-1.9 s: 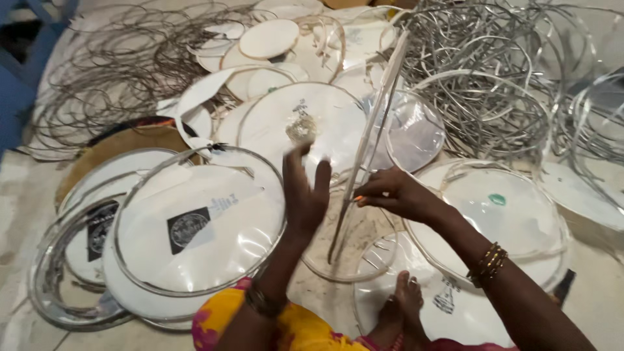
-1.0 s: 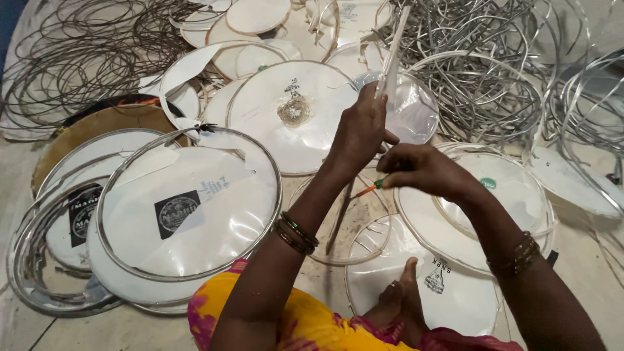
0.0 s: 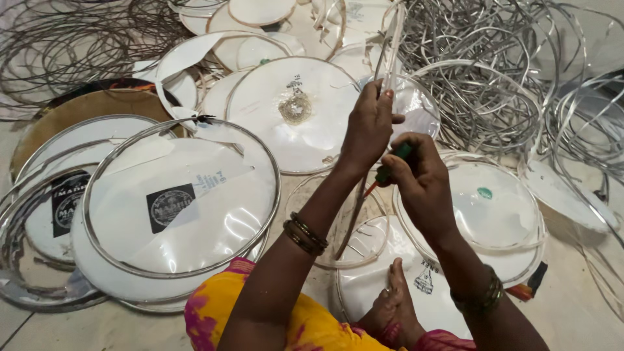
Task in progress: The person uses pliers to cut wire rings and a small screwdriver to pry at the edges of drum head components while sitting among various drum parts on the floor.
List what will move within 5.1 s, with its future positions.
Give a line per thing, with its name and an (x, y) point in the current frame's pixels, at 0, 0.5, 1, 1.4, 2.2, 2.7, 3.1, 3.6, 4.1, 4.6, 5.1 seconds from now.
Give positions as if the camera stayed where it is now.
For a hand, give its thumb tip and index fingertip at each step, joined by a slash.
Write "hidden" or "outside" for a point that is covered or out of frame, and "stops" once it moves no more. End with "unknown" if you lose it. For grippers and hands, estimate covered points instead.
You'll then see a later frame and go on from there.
drum head hoop with torn white film: (371, 132) (368, 126) (368, 131) (367, 128) (383, 139) (414, 154) (438, 165) (450, 160) (345, 120) (358, 149) (310, 187)
green and orange screwdriver: (382, 176) (384, 175) (380, 176) (376, 179) (385, 190) (456, 219) (479, 228) (518, 210) (508, 274) (501, 317) (496, 348)
left hand: (390, 90)/(389, 80) (379, 84)/(376, 74) (378, 88)/(373, 71) (374, 89)/(372, 71) (391, 99)/(388, 80) (435, 122)/(429, 93) (472, 146)/(465, 116) (470, 151)/(466, 121) (348, 79)/(329, 58) (343, 125)/(345, 118) (337, 308)/(329, 314)
right hand: (390, 157)/(393, 146) (394, 149)/(397, 143) (389, 157)/(395, 150) (389, 163)/(391, 159) (393, 160)/(388, 162) (446, 209)/(447, 193) (469, 213)/(468, 201) (508, 199)/(511, 189) unknown

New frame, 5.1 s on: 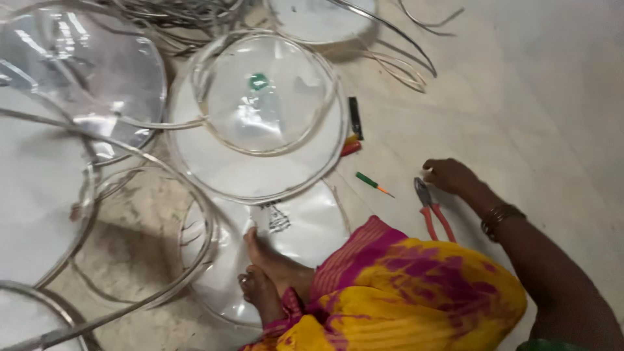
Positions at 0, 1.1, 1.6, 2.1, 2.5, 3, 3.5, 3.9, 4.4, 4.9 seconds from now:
drum head hoop with torn white film: (97, 229) outside outside outside outside outside outside outside outside outside
red-handled pliers: (431, 209) hidden (327, 163) outside outside outside outside outside outside outside
left hand: (254, 267)/(257, 271) outside outside outside outside outside outside outside outside outside
right hand: (427, 178)/(426, 169) (338, 167)/(344, 147) (329, 169)/(318, 151) (184, 324)/(180, 322) (165, 309)/(175, 339) (177, 325)/(164, 348) (125, 340)/(104, 350) (124, 325)/(97, 327) outside outside

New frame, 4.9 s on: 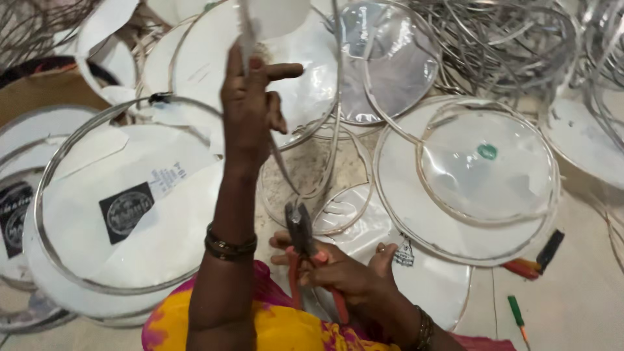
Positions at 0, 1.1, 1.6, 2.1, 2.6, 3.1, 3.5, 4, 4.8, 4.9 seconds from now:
drum head hoop with torn white film: (291, 83) (324, 64) (326, 45) (306, 63) (320, 70) (321, 69) (357, 58) (370, 42) (387, 34) (389, 31)
red-handled pliers: (308, 255) (338, 218) (329, 252) (328, 242) (328, 238) (328, 236) (354, 216) (398, 241) (381, 211) (377, 212)
silver metal rim strip: hidden (341, 158) (325, 203) (321, 212) (326, 234) (342, 238) (402, 192) (469, 254) (470, 242) (477, 240)
left hand: (250, 58)/(251, 29) (322, 68)/(306, 43) (282, 73)/(274, 57) (273, 82)/(275, 58) (288, 75)/(303, 49) (298, 85)/(285, 51) (358, 64)/(341, 39) outside (393, 76)/(403, 57) (395, 76)/(402, 57)
right hand: (303, 280)/(280, 240) (332, 209)/(320, 211) (313, 261)/(301, 248) (317, 255)/(301, 226) (317, 250)/(304, 217) (321, 229)/(307, 227) (349, 201)/(334, 205) (402, 237)/(384, 239) (377, 211)/(351, 190) (377, 208)/(350, 192)

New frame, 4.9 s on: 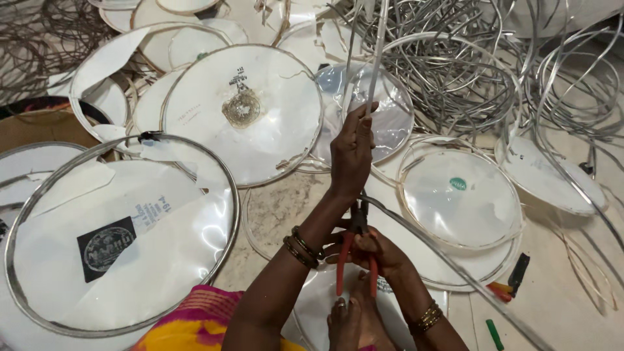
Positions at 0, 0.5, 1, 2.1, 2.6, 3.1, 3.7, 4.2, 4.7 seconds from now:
drum head hoop with torn white film: (363, 83) (363, 74) (370, 78) (270, 142) (238, 193) (193, 233) (127, 262) (112, 239) (224, 238)
red-handled pliers: (358, 241) (373, 236) (404, 262) (623, 314) (596, 325) (551, 315) (372, 273) (413, 209) (489, 239)
silver metal rim strip: (449, 263) (516, 245) (462, 271) hidden hidden hidden (510, 284) (474, 231) (526, 259)
left hand: (369, 119)/(374, 104) (386, 83)/(376, 65) (389, 6)/outside (398, 80)/(358, 10) (368, 168)/(338, 147) (382, 227)/(342, 222) (308, 163)/(257, 183) (270, 115)/(222, 130) (392, 294)/(369, 289)
right hand: (357, 236)/(332, 222) (371, 216)/(355, 221) (399, 267)/(374, 264) (525, 242)/(528, 203) (488, 242)/(506, 216) (463, 220)/(462, 210) (363, 206)/(349, 215) (383, 165)/(392, 160) (477, 228)/(468, 212)

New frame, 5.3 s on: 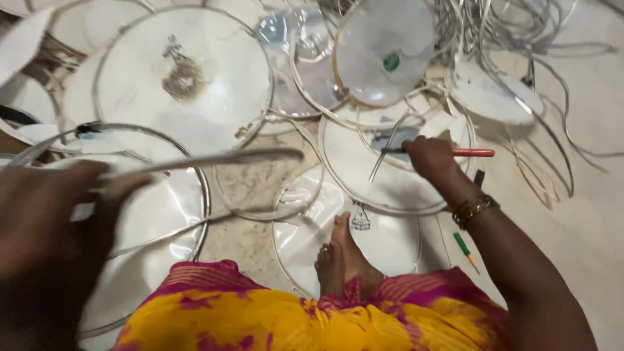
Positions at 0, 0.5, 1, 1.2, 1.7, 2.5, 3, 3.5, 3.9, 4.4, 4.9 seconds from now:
drum head hoop with torn white film: (146, 200) (136, 196) (127, 191) (57, 225) outside (215, 155) (222, 184) (228, 182) (245, 171) (241, 169) (244, 176)
green and orange screwdriver: (466, 252) (466, 252) (466, 252) (474, 247) (496, 233) (454, 218) (319, 71) (381, 36) (353, 101) (277, 80) (272, 75)
red-handled pliers: (434, 150) (433, 212) stops
silver metal rim strip: (400, 127) (416, 148) (416, 148) (416, 148) (416, 148) hidden hidden hidden hidden hidden hidden
right hand: (416, 154)/(409, 154) (458, 186)/(450, 180) (451, 258)/(459, 256) (444, 247)/(453, 248) (484, 206)/(493, 219) (421, 127)/(414, 113) (339, 74)/(348, 59) (382, 74)/(385, 62) (372, 117)/(368, 71) (320, 106)/(298, 62) (315, 101)/(291, 55)

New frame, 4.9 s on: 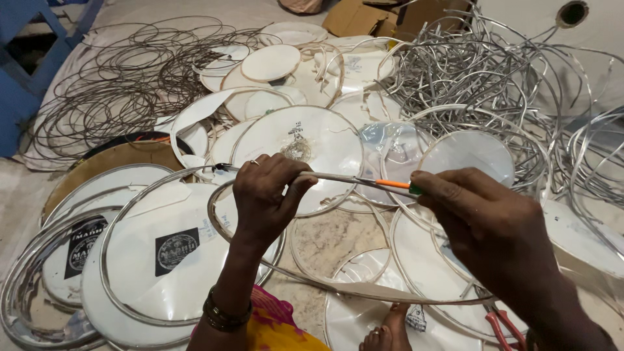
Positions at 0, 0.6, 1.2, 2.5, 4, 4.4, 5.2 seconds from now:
drum head hoop with torn white film: (356, 239) (361, 236) (362, 231) (365, 219) (366, 213) (367, 217) (375, 223)
green and orange screwdriver: (409, 187) (416, 175) (409, 162) (410, 160) (441, 151) (438, 141) (428, 157)
left hand: (319, 177)/(305, 177) (318, 175)/(305, 175) (328, 168)/(312, 170) (338, 143)/(328, 152) (356, 134)/(334, 150) (357, 137)/(342, 149) (350, 143)/(340, 156)
right hand: (422, 205)/(415, 177) (428, 190)/(417, 165) (420, 167)/(413, 154) (416, 172)/(418, 153) (445, 157)/(445, 141) (444, 146)/(444, 134) (436, 154)/(422, 160)

